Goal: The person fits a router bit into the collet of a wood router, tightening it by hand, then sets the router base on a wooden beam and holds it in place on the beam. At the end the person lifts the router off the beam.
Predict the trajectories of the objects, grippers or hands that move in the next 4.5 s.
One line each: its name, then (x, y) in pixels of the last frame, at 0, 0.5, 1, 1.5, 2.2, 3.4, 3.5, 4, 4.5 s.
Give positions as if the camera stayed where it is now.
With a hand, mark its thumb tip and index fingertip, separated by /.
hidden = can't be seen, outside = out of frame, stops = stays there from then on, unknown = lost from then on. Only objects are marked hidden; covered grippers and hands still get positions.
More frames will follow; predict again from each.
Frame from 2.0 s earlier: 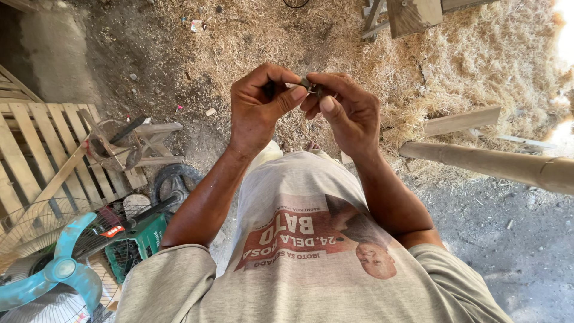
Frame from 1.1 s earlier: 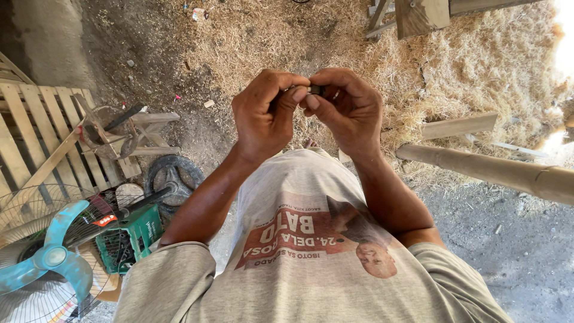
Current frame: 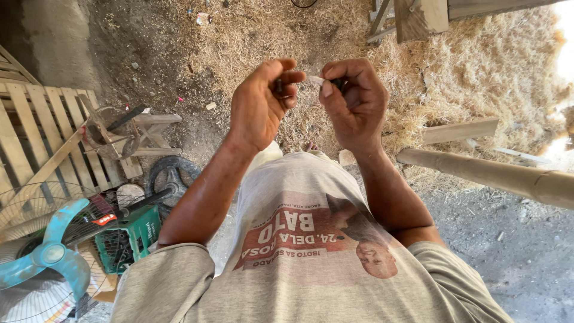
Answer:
dark metal router bit: (337, 83) (335, 75) (344, 58) (324, 55) (315, 45) (290, 32) (291, 37) (283, 11) outside
small dark metal collet sleeve: (278, 87) (288, 53) (299, 55) (285, 34) (280, 29) (260, 29) (258, 34) (262, 7) hidden
small white paper strip: (316, 81) (312, 70) (320, 51) (301, 47) (293, 38) (269, 31) (267, 35) (272, 8) outside
left hand: (276, 67)/(291, 63) (290, 62)/(294, 43) (290, 58)/(295, 39) (277, 42)/(281, 21) (278, 38)/(275, 17) (257, 38)/(255, 6) (258, 45)/(257, 12) (269, 13)/outside outside
right hand: (328, 83)/(331, 77) (323, 75)/(329, 66) (332, 54)/(339, 47) (313, 54)/(321, 43) (300, 43)/(306, 34) (281, 34)/(282, 22) (278, 39)/(280, 28) (287, 11)/outside outside

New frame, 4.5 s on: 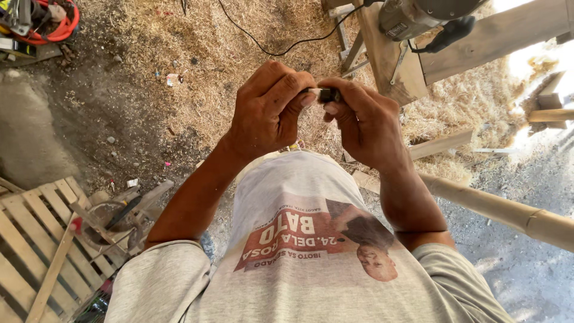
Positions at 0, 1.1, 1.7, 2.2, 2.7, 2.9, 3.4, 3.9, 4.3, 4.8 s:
dark metal router bit: (328, 95) (328, 4) outside (379, 21) (379, 26) (399, 17) (397, 7) (398, 2) outside outside
small white paper strip: (315, 92) (316, 4) outside (371, 21) (386, 16) (392, 15) (390, 4) outside outside hidden
left hand: (314, 89)/(313, 79) (305, 12)/outside (346, 1)/outside (356, 19)/outside (363, 23)/(359, 21) (381, 22)/outside (377, 2)/outside outside outside outside
right hand: (330, 98)/(325, 82) (327, 1)/outside outside (379, 22)/(371, 14) (375, 21)/(376, 14) (408, 25)/(385, 25) (398, 18)/(377, 20) outside outside outside/(397, 8)

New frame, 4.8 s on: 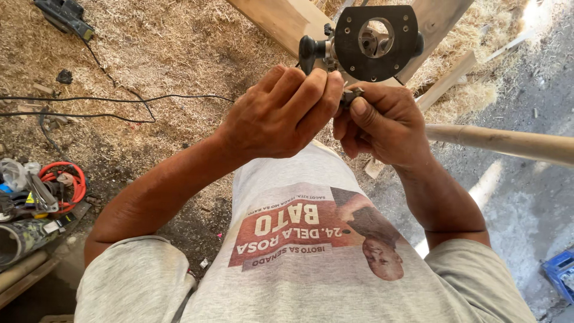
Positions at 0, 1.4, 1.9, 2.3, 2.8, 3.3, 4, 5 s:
dark metal router bit: (352, 95) (310, 3) outside outside outside outside outside outside
small dark metal collet sleeve: hidden (293, 9) (289, 4) outside outside outside outside outside
left hand: (328, 101)/(330, 76) (283, 10)/outside outside outside outside outside outside outside
right hand: (363, 103)/(343, 115) (324, 3)/(303, 31) outside/(290, 13) outside outside outside outside outside

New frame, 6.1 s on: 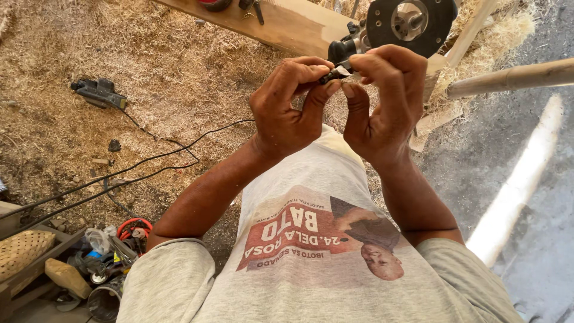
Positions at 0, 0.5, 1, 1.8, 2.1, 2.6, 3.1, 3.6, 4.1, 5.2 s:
dark metal router bit: (342, 70) (379, 59) (435, 40) (425, 57) (407, 35) (425, 44) (439, 59) (449, 70) (422, 47) (426, 52)
small dark metal collet sleeve: (326, 78) (362, 67) (419, 43) hidden hidden hidden hidden (435, 71) (409, 45) hidden
small white paper strip: (343, 72) (384, 56) (429, 56) (455, 39) (429, 96) hidden hidden hidden hidden hidden
wood router with black base: (408, 25) (408, 25) (408, 25) (408, 25) (408, 25) (408, 25) (408, 25) (408, 25) (408, 25) (397, 41)
left hand: (336, 78)/(324, 74) (368, 72)/(355, 72) (398, 33)/(407, 44) (413, 36)/(406, 73) (396, 11)/(395, 53) (413, 23)/(406, 60) (425, 52)/(412, 68) (433, 77)/(424, 74) (389, 42)/(383, 47) (375, 44)/(374, 33)
right hand: (348, 76)/(356, 61) (383, 58)/(385, 61) (453, 56)/(446, 56) (480, 15)/(475, 20) (436, 79)/(432, 90) (432, 68)/(443, 26) (436, 65)/(452, 47) (435, 80)/(467, 47) (411, 55)/(425, 39) (418, 52)/(426, 44)

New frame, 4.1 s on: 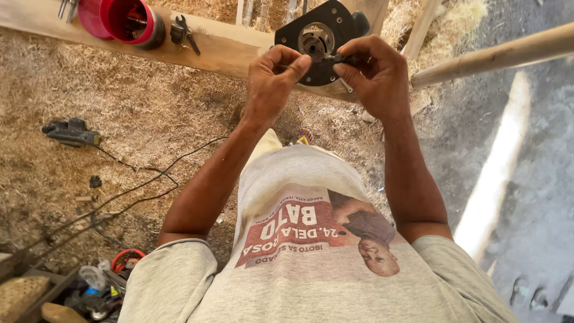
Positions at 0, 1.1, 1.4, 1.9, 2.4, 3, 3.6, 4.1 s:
dark metal router bit: (343, 58) (355, 60) hidden hidden hidden hidden hidden hidden
wood router with black base: (316, 43) (320, 46) (321, 55) (322, 50) (327, 50) (326, 43) (333, 40) (334, 42)
left hand: (309, 58)/(307, 62) (310, 54)/(310, 43) (313, 50)/(306, 43) (313, 47)/(300, 48) (320, 44)/(311, 51) (320, 42)/(312, 50) (326, 42)/(319, 48) (326, 43)/(320, 49)
right hand: (335, 68)/(343, 50) (347, 60)/(354, 51) (355, 88)/(350, 90) (327, 79)/(330, 69) (313, 68)/(326, 53) (325, 65)/(334, 51) (326, 53)/(337, 43) (319, 52)/(336, 46)

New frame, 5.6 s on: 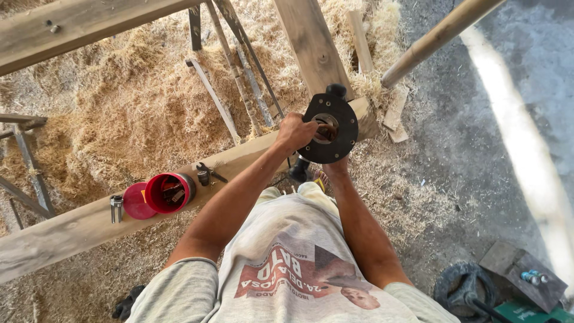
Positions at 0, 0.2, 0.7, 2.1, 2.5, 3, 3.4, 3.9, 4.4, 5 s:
wood router with black base: (326, 128) (327, 127) (329, 123) (329, 123) (333, 122) (325, 117) (319, 118) stops
left hand: (313, 126)/(310, 130) (314, 124)/(310, 129) (315, 120)/(309, 125) (316, 120)/(310, 125) (319, 118)/(314, 124) (310, 115)/(307, 119) (305, 117)/(301, 120) (304, 125)/(304, 126) (301, 123)/(296, 132) (303, 122)/(299, 132)
right hand: (316, 133)/(320, 118) (317, 131)/(321, 117) (325, 128)/(329, 109) (333, 123)/(332, 108) (336, 123)/(334, 107) (324, 120)/(321, 108) (317, 124)/(312, 110) (310, 127)/(308, 115) (318, 129)/(312, 118) (328, 130)/(324, 128)

